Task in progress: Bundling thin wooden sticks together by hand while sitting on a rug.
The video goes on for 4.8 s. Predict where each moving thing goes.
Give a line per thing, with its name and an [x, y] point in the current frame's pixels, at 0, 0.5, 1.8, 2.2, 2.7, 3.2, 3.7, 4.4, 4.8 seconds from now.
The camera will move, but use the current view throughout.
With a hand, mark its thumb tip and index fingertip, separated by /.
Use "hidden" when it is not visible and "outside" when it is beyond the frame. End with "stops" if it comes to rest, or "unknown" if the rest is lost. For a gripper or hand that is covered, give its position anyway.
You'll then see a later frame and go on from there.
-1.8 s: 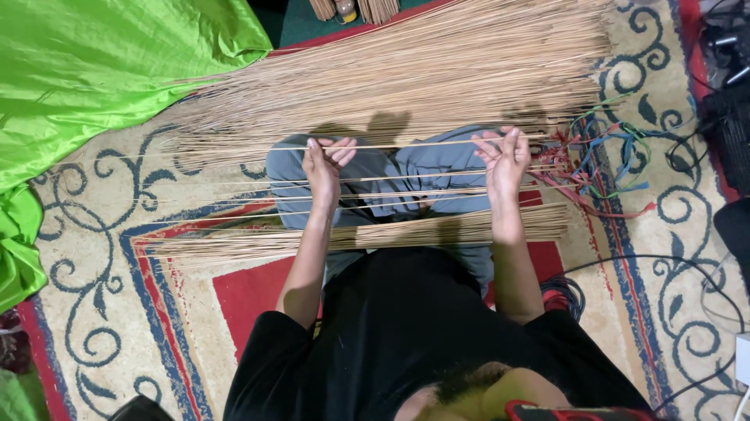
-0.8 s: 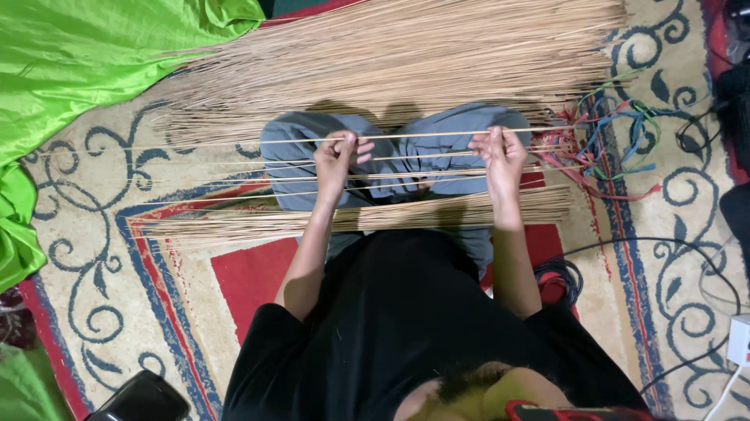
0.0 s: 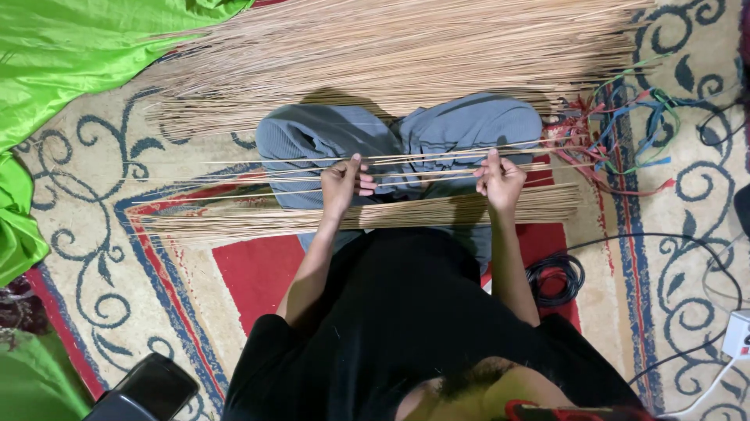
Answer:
thin wooden stick: hidden hidden [384, 34] [365, 74] [355, 101] [352, 103] [348, 106] [344, 116] [343, 111]
left hand: [360, 155]/[368, 169] [372, 60]/[371, 60] [367, 37]/[363, 34] [341, 77]/[319, 77] [336, 101]/[350, 92] [317, 102]/[323, 91] [325, 102]/[329, 89] [319, 111]/[337, 110] [294, 109]/[312, 105]
right hand: [494, 148]/[483, 163] [457, 56]/[459, 55] [459, 27]/[463, 24] [476, 70]/[503, 77] [495, 95]/[487, 92] [515, 97]/[517, 94] [520, 103]/[498, 104] [492, 103]/[475, 107] [511, 101]/[496, 102]

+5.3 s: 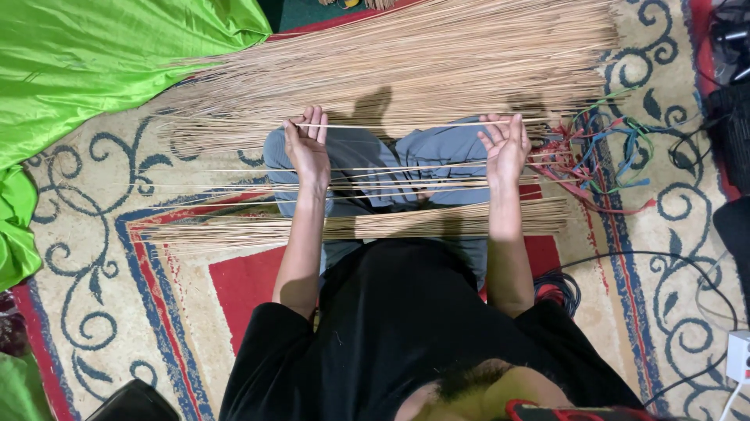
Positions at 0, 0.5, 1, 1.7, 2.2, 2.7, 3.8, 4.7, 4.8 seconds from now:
thin wooden stick: [347, 126] [346, 124] [345, 126] [354, 154] [353, 148] [356, 150] [354, 173] hidden hidden
left hand: [283, 123]/[300, 120] [326, 123]/[338, 114] [329, 125]/[344, 122] [330, 154]/[332, 148] [359, 147]/[363, 140] [349, 147]/[361, 141] [333, 164]/[347, 176] [360, 76]/[375, 55] [359, 75]/[379, 55]
right hand: [521, 113]/[503, 118] [484, 122]/[471, 121] [485, 124]/[472, 124] [487, 150]/[497, 145] [463, 147]/[473, 144] [461, 147]/[476, 143] [482, 162]/[472, 178] [442, 61]/[438, 51] [444, 56]/[435, 50]

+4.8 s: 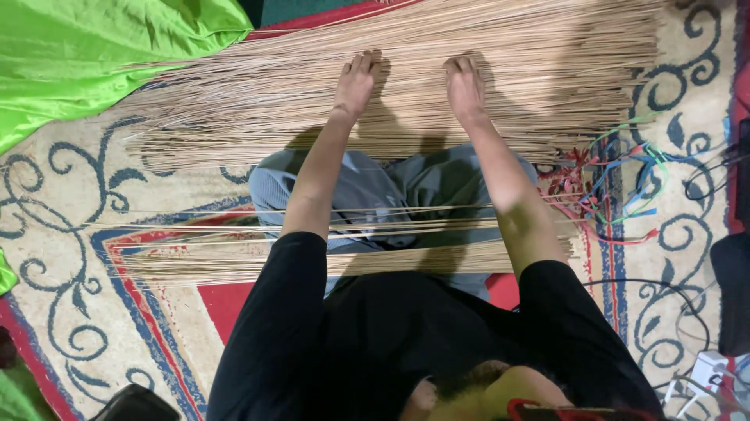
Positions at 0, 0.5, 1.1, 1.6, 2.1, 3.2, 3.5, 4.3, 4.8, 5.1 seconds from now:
thin wooden stick: hidden hidden [366, 157] [349, 193] [352, 191] [360, 196] [358, 204] [364, 208] [370, 204] [377, 204]
left hand: [355, 86]/[379, 63] [359, 75]/[366, 56] [351, 159]/[323, 157] [369, 191]/[373, 183] [357, 190]/[373, 186] [381, 198]/[398, 192] [333, 198]/[358, 199] [376, 206]/[386, 202] [322, 205]/[332, 192] [283, 207]/[289, 192]
right hand: [454, 73]/[444, 64] [447, 64]/[450, 60] [466, 157]/[492, 160] [455, 193]/[457, 189] [498, 199]/[486, 195] [476, 206]/[464, 200] [500, 206]/[482, 203] [464, 207]/[457, 204] [485, 208]/[495, 196] [517, 206]/[522, 196]

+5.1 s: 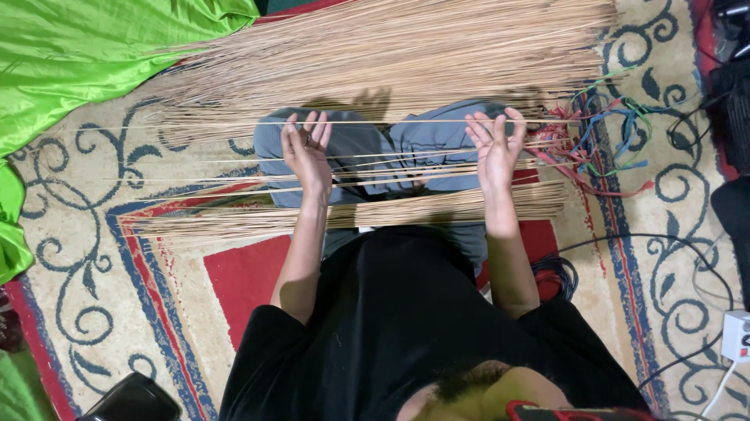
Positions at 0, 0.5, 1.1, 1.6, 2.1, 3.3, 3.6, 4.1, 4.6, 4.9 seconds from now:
thin wooden stick: [375, 123] [380, 122] [370, 129] [366, 147] [362, 166] hidden hidden hidden hidden hidden
thin wooden stick: hidden hidden hidden hidden hidden hidden hidden hidden [374, 43] [368, 68]
left hand: [288, 128]/[294, 117] [276, 123]/[287, 112] [273, 131]/[273, 118] [292, 147]/[294, 142] [308, 161]/[311, 171] [361, 81]/[373, 60] [362, 77]/[372, 62] [356, 78]/[370, 61] [358, 35]/[352, 37] [355, 65]/[352, 60]
right hand: [505, 115]/[509, 109] [526, 116]/[522, 108] [535, 122]/[521, 111] [500, 139]/[499, 130] [491, 153]/[489, 163] [448, 62]/[439, 47] [448, 61]/[438, 49] [449, 57]/[443, 53] [451, 43]/[470, 50] [437, 66]/[458, 80]

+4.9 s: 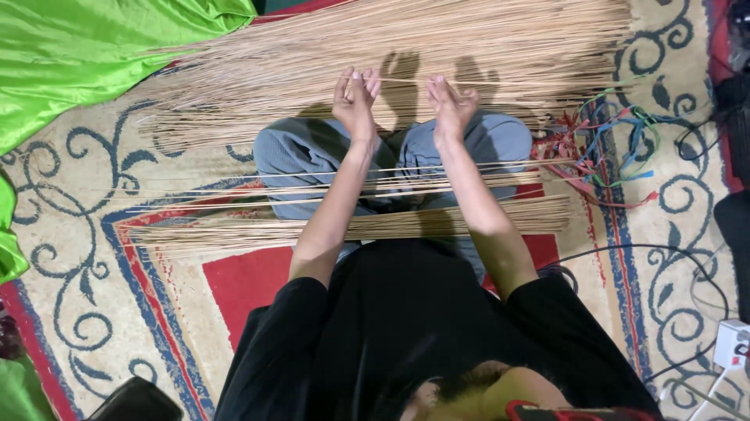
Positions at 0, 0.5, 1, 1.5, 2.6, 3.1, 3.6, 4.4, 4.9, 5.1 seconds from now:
thin wooden stick: [369, 78] [344, 101] [338, 121] [333, 121] [336, 132] [396, 137] [408, 143] [418, 152] [433, 150] [450, 142]
left hand: [355, 76]/[352, 69] [306, 97]/[309, 88] [344, 117]/[364, 113] [358, 116]/[379, 120] [325, 126]/[351, 132] [320, 138]/[348, 138] [329, 137]/[357, 142] [307, 148]/[336, 155] [332, 145]/[360, 147] [291, 148]/[320, 150]
right hand: [440, 77]/[462, 92] [504, 93]/[503, 93] [483, 114]/[462, 114] [481, 117]/[459, 120] [498, 118]/[476, 123] [470, 126]/[444, 128] [476, 124]/[452, 132] [462, 138]/[440, 145] [436, 143]/[416, 145] [461, 135]/[440, 138]

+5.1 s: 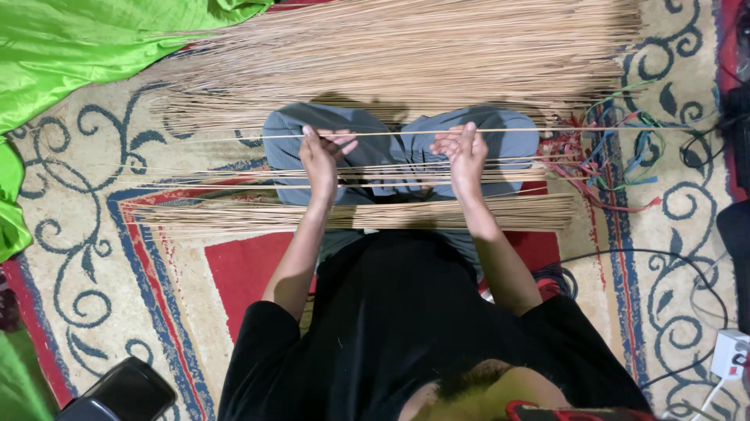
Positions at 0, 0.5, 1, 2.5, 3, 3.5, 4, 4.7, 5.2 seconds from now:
thin wooden stick: [463, 131] [470, 130] [473, 122] [407, 133] [393, 145] [350, 143] [324, 145] [292, 139] [278, 140]
left hand: [305, 129]/[333, 133] [309, 126]/[334, 137] [290, 120]/[319, 130] [276, 129]/[300, 131] [319, 130]/[345, 138] [323, 136]/[347, 140] [327, 137]/[352, 138] [307, 133]/[331, 137] [353, 140]/[376, 148]
right hand: [474, 125]/[452, 128] [480, 121]/[460, 129] [491, 113]/[471, 121] [482, 125]/[468, 129] [476, 133]/[452, 140] [453, 136]/[429, 139] [456, 137]/[433, 142] [490, 135]/[464, 142] [472, 139]/[446, 148]

